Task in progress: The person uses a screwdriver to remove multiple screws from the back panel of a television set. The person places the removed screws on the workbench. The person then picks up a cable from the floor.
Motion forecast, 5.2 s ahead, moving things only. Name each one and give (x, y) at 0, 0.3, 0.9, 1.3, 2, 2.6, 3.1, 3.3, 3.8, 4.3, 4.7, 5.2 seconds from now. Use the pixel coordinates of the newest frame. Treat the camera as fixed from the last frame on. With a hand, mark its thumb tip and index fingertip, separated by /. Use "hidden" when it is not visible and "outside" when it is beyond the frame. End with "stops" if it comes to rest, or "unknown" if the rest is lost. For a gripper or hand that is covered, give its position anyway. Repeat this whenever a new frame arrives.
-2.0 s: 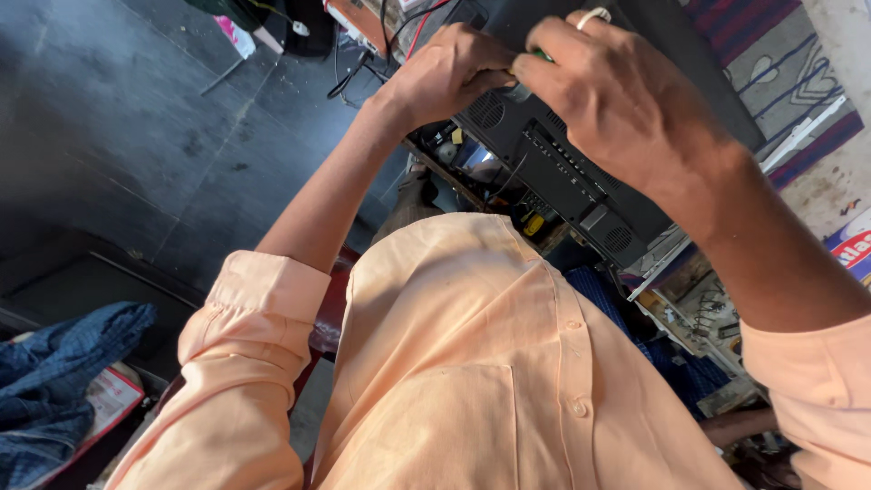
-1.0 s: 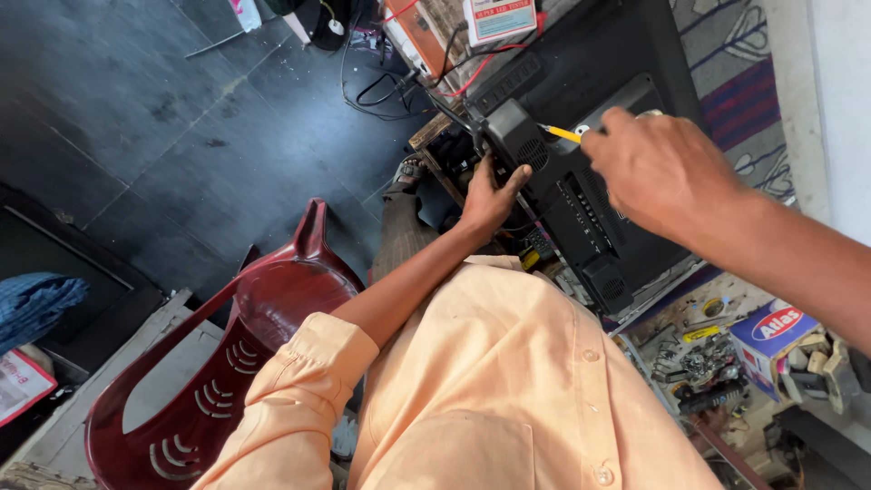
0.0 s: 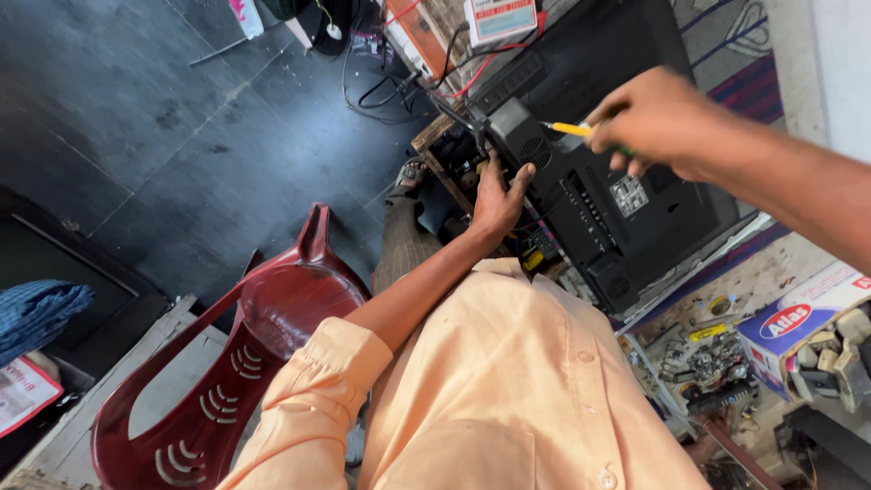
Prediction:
screwdriver with yellow shaft and green handle: (591, 135) (584, 135) (581, 131) (577, 137) (565, 169) (538, 288) (564, 243) (560, 237) hidden hidden hidden hidden
left hand: (533, 164)/(498, 145) (536, 167)/(498, 148) (535, 164)/(496, 144) (530, 165)/(497, 145) (497, 162)/(466, 144) (472, 257)/(469, 246) (418, 285)/(409, 270) (426, 295)/(422, 281) (428, 320)/(423, 302) outside outside outside
right hand: (591, 141)/(591, 131) (597, 154)/(594, 145) (596, 143)/(592, 137) (589, 148)/(573, 130) (570, 183)/(562, 159) (535, 299)/(538, 287) (549, 240)/(572, 230) (527, 205)/(536, 207) (529, 183)/(524, 179) (448, 187)/(454, 171) (311, 373)/(292, 367) outside

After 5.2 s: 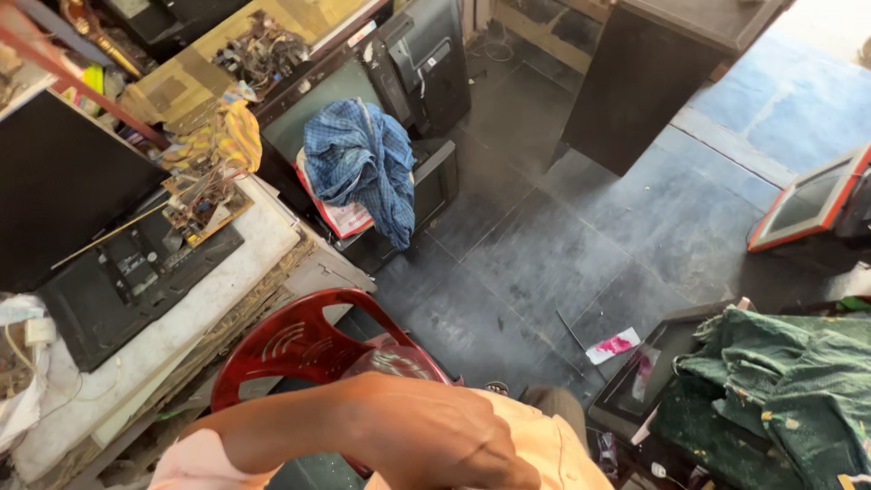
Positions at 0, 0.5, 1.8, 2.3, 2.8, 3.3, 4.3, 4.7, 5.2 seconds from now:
long grey cable: hidden hidden hidden outside outside (477, 7) outside outside outside
left hand: outside/(506, 486) (410, 422)/(456, 378) outside outside outside (485, 2)/(487, 7) outside outside outside
right hand: (431, 483)/(411, 469) (552, 469)/(509, 426) unknown

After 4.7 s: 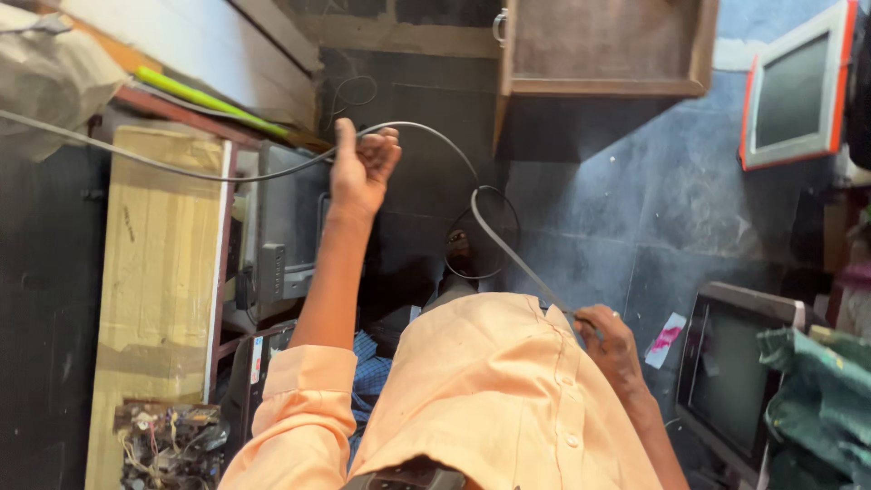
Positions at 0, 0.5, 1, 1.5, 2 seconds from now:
long grey cable: (470, 184) (424, 171) (572, 356) (645, 443) outside
left hand: (336, 122)/(372, 143) (69, 119)/(108, 100) (347, 220)/(352, 221) (644, 454)/(620, 449) outside
right hand: (576, 321)/(579, 311) (609, 393)/(612, 385) (670, 460)/(659, 439) (634, 463)/(635, 454) outside

